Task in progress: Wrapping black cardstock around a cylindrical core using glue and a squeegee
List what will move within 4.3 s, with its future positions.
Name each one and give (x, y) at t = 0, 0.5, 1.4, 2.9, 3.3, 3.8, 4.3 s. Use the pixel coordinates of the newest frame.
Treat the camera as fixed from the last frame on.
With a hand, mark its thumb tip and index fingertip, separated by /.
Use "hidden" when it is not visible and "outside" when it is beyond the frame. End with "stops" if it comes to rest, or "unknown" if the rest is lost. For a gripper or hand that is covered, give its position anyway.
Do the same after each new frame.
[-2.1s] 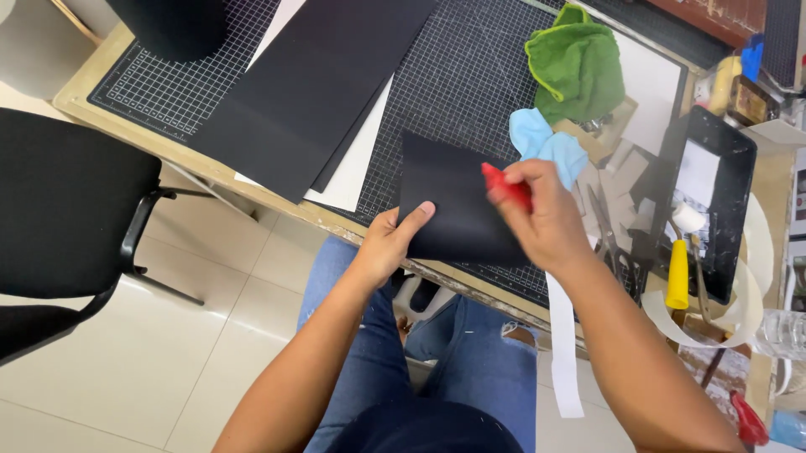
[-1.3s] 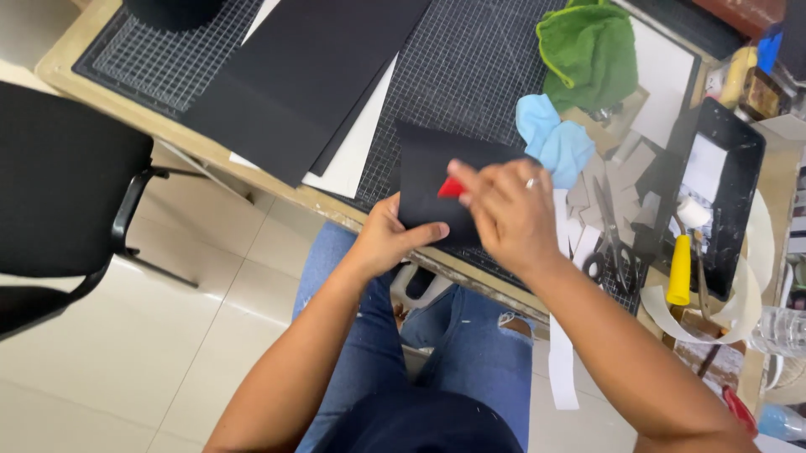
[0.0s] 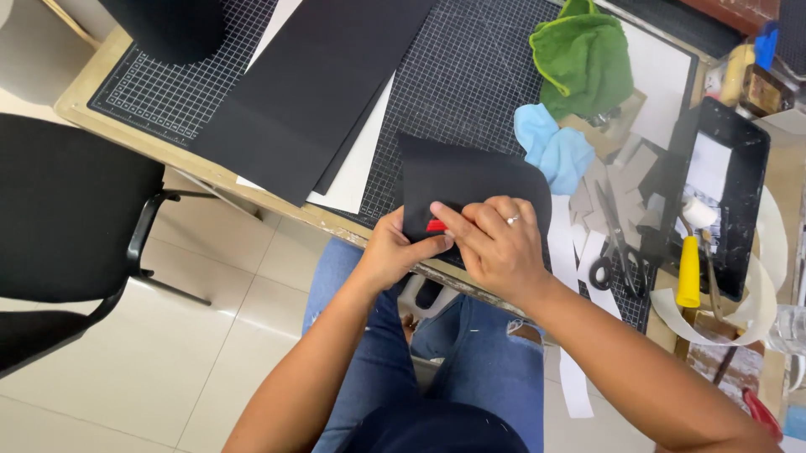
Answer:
black cardstock-wrapped cylinder: (472, 201) (473, 199) (440, 179) (427, 200) (434, 180) (448, 184) (449, 193)
red plastic squeegee: (440, 225) (458, 221) (447, 203) (355, 53) (495, 174) (479, 193) (506, 191)
left hand: (451, 243)/(445, 220) (451, 248)/(444, 227) (443, 230)/(430, 210) (446, 238)/(431, 236) (447, 228)/(436, 213) (446, 237)/(437, 218) (438, 241)/(425, 215)
right hand: (452, 229)/(435, 206) (468, 226)/(456, 198) (447, 214)/(452, 173) (350, 87)/outside (498, 188)/(509, 148) (486, 207)/(487, 169) (516, 201)/(515, 168)

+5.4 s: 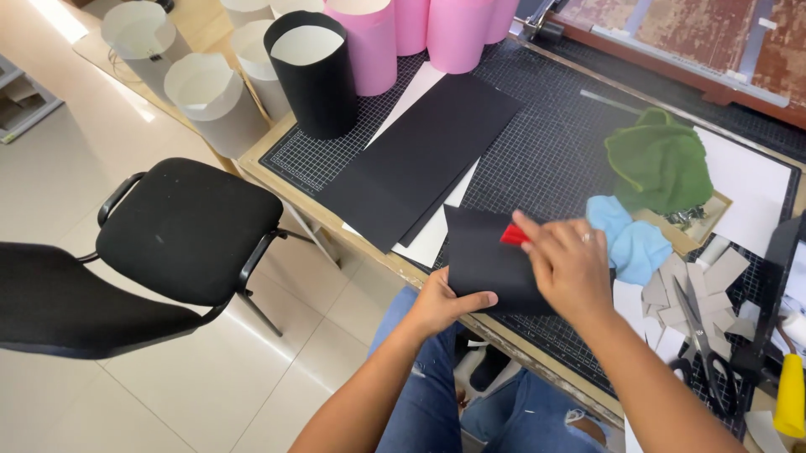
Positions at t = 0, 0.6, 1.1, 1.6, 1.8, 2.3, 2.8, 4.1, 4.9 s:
red plastic squeegee: (516, 234) (511, 277) (571, 254) (608, 252) (538, 276) (578, 256) (574, 266) (556, 277) (513, 279)
left hand: (499, 302)/(493, 277) (509, 293)/(501, 269) (506, 303)/(503, 280) (509, 302)/(504, 281) (520, 297)/(512, 277) (511, 300)/(505, 282) (506, 299)/(501, 280) (499, 303)/(496, 282) (500, 317)/(499, 297)
right hand: (521, 245)/(517, 226) (516, 286)/(519, 258) (569, 263)/(583, 238) (601, 256)/(617, 232) (543, 287)/(545, 263) (581, 267)/(589, 244) (579, 276)/(581, 255) (570, 291)/(566, 264) (528, 289)/(514, 268)

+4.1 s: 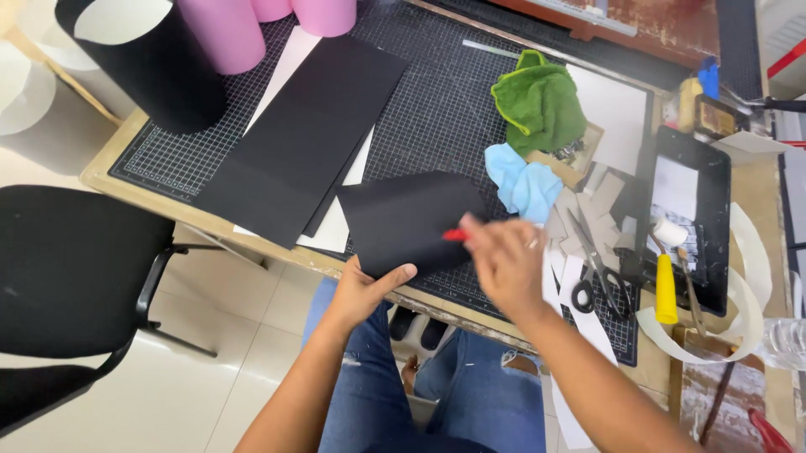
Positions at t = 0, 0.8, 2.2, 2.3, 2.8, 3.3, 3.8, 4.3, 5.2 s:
black cardstock-wrapped cylinder: (413, 224) (425, 225) (429, 227) (426, 223) (416, 225) (429, 221) (425, 221) (431, 222) (439, 233)
red plastic squeegee: (457, 235) (415, 247) (404, 253) (399, 223) (482, 219) (421, 250) (446, 241) (435, 234) (436, 222)
left hand: (412, 272)/(406, 251) (416, 286)/(411, 266) (419, 278)/(411, 256) (417, 276)/(410, 254) (428, 276)/(424, 260) (438, 285)/(439, 270) (437, 267)/(431, 249) (432, 285)/(428, 268) (424, 284)/(414, 260)
right hand: (473, 246)/(464, 221) (432, 254)/(414, 235) (424, 258)/(403, 243) (416, 228)/(398, 213) (479, 223)/(487, 198) (432, 257)/(427, 236) (448, 253)/(454, 223) (444, 244)/(438, 219) (448, 229)/(436, 206)

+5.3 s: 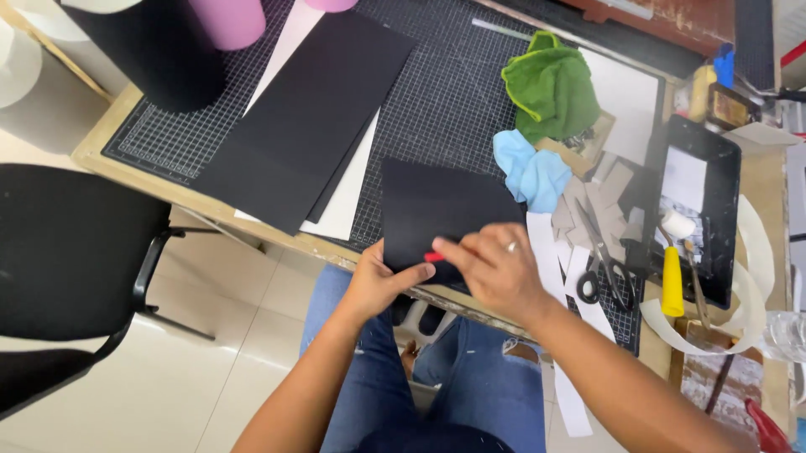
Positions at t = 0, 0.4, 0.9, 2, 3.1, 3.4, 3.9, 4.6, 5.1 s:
red plastic squeegee: (436, 257) (436, 252) (435, 232) (447, 244) (544, 190) (463, 247) (476, 215) (441, 239) (493, 219)
left hand: (435, 273)/(425, 249) (434, 280)/(426, 255) (433, 274)/(423, 252) (431, 272)/(424, 250) (423, 287)/(420, 267) (434, 283)/(424, 259) (432, 276)/(422, 258) (433, 281)/(429, 261) (450, 277)/(448, 259)
right hand: (453, 259)/(435, 244) (454, 252)/(436, 241) (449, 232)/(437, 219) (465, 250)/(450, 229) (537, 189)/(550, 148) (474, 253)/(466, 236) (488, 222)/(479, 204) (458, 240)/(445, 229) (495, 226)/(504, 197)

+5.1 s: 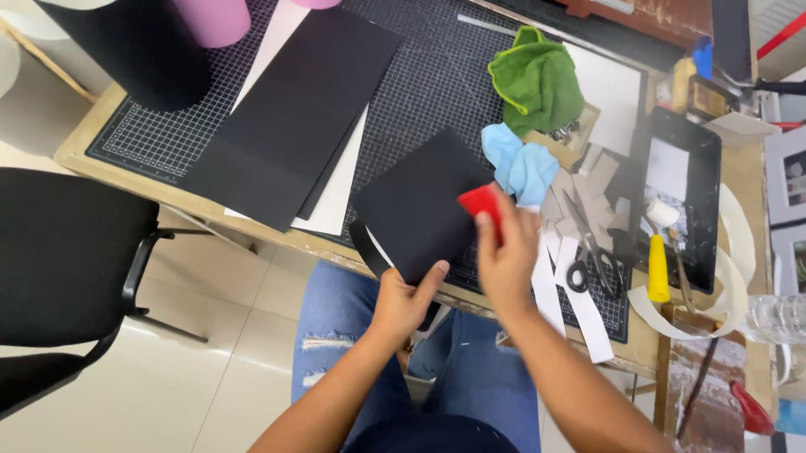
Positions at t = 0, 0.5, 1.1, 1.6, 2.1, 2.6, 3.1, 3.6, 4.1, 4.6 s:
black cardstock-wrapped cylinder: (426, 209) (433, 205) (424, 201) (423, 205) (442, 209) (440, 217) (432, 212) (435, 220) (432, 223) (426, 225)
red plastic squeegee: (482, 206) (438, 227) (514, 179) (484, 184) (547, 202) (550, 232) (441, 219) (436, 211) (418, 237) (406, 213)
left hand: (442, 266)/(440, 249) (440, 270)/(446, 258) (439, 259)/(437, 244) (443, 262)/(443, 248) (429, 275)/(429, 258) (428, 258)/(421, 245) (419, 259)/(412, 244) (417, 271)/(409, 255) stops
right hand: (485, 213)/(492, 185) (444, 240)/(448, 209) (511, 184)/(527, 155) (488, 193)/(499, 165) (540, 155)/(539, 151) (536, 192)/(524, 186) (446, 222)/(440, 207) (448, 213)/(438, 201) (434, 237)/(423, 228) (418, 212)/(410, 207)

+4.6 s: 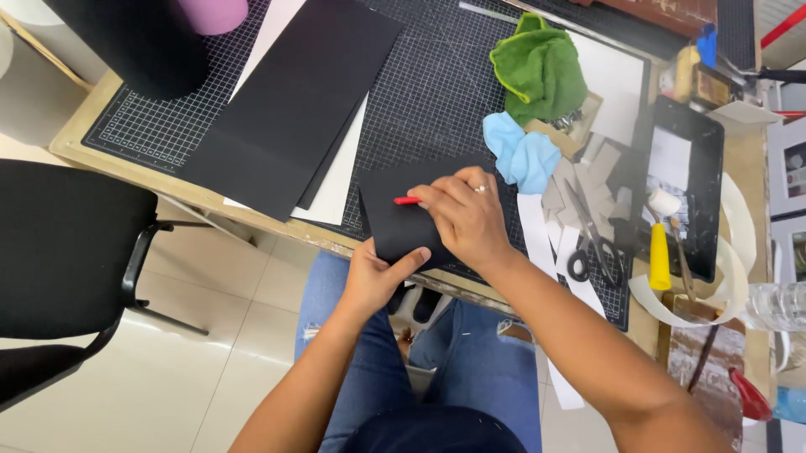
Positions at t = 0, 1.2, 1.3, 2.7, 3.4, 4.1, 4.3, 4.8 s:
black cardstock-wrapped cylinder: (428, 214) (404, 193) (406, 192) (419, 215) (403, 204) (399, 191) stops
red plastic squeegee: (408, 200) (453, 185) (473, 173) (543, 266) (500, 195) (486, 170) (492, 178) (466, 168)
left hand: (421, 259)/(414, 245) (421, 255)/(419, 241) (424, 256)/(422, 242) (407, 269)/(409, 251) (400, 254)/(403, 248) (404, 247)/(403, 243) (401, 245)/(401, 242) (412, 239)/(409, 233)
right hand: (421, 199)/(413, 194) (457, 195)/(462, 166) (464, 185)/(470, 157) (506, 246)/(496, 241) (494, 195)/(507, 164) (481, 176)/(492, 147) (489, 183)/(503, 155) (466, 175)/(475, 144)

